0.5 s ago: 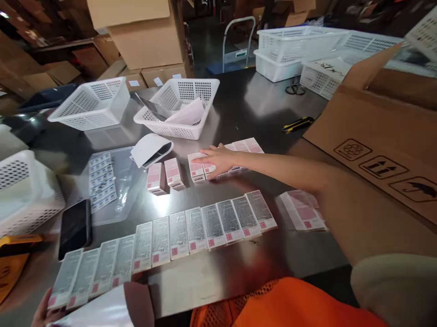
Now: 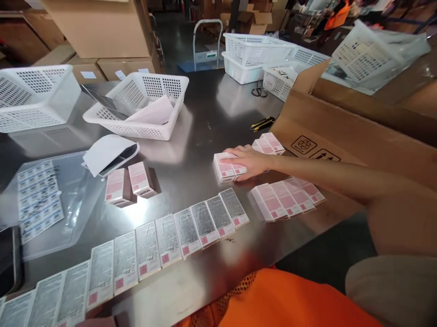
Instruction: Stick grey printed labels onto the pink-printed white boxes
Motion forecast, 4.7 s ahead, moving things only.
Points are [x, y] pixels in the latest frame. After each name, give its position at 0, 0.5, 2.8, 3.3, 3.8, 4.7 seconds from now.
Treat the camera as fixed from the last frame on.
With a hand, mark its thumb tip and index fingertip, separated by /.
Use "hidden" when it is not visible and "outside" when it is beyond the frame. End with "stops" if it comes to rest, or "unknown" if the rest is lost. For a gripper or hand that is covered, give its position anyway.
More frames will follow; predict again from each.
grey-labelled box: [74, 294] [74, 294] [74, 294] [74, 294] [150, 244] [161, 231]
grey-labelled box: [101, 273] [101, 273] [101, 273] [101, 273] [101, 273] [138, 182]
grey-labelled box: [126, 262] [126, 262] [126, 262] [121, 195] stops
right hand: [235, 179]/[220, 161] [148, 206]/[125, 181] [140, 246]/[114, 210] [124, 222]/[106, 200] [144, 279]/[95, 257] [152, 201]/[133, 189]

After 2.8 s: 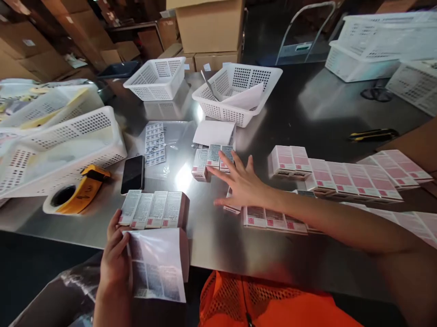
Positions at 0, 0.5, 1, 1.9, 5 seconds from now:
label backing sheet: [157, 263] [182, 278] [185, 276] [189, 274] hidden
grey-labelled box: [173, 209] [173, 209] [206, 208] stops
grey-labelled box: [200, 163] [200, 163] [200, 163] [221, 154] [197, 156]
grey-labelled box: [233, 203] [233, 203] [233, 203] [233, 203] [270, 230]
left hand: [127, 230]/[133, 225] [157, 233]/[159, 240] unknown
right hand: [215, 203]/[207, 167] [208, 180]/[200, 159] [210, 228]/[187, 194] [225, 174]/[212, 159] [239, 241]/[237, 209]

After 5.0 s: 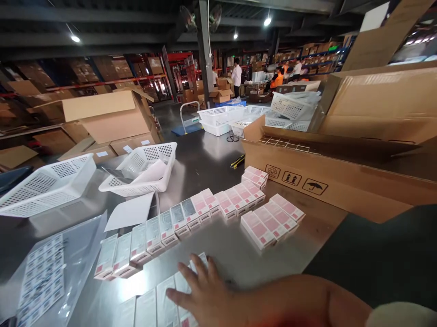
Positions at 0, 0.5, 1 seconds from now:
grey-labelled box: [188, 295] [182, 302] [182, 302]
right hand: outside/[166, 292] outside/[180, 283] [283, 207]/[284, 193]

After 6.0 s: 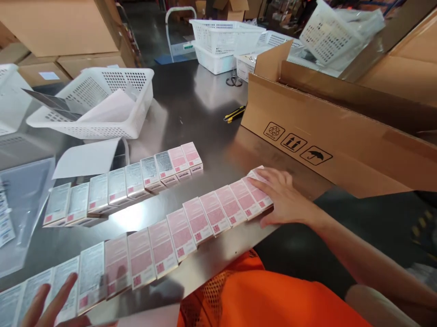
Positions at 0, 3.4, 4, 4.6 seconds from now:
grey-labelled box: [65, 289] [65, 289] [65, 289] [50, 297]
pink-printed white box: [198, 220] [187, 219] stops
pink-printed white box: [215, 213] [205, 212] stops
pink-printed white box: [178, 159] [277, 178] hidden hidden
pink-printed white box: [191, 154] [286, 172] hidden hidden
right hand: [254, 218]/[247, 180] [287, 198]/[261, 163] [224, 203]/[204, 158] outside

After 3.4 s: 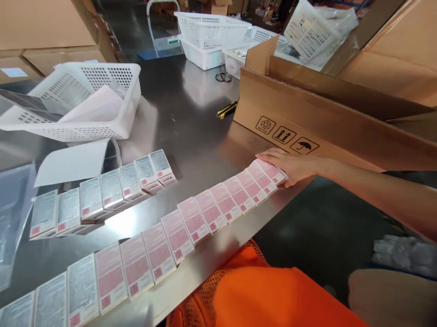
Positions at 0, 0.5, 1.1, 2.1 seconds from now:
grey-labelled box: [51, 303] [51, 303] [40, 321] hidden
pink-printed white box: [262, 178] hidden hidden [238, 214]
right hand: [282, 188]/[255, 156] [224, 198]/[202, 154] outside outside

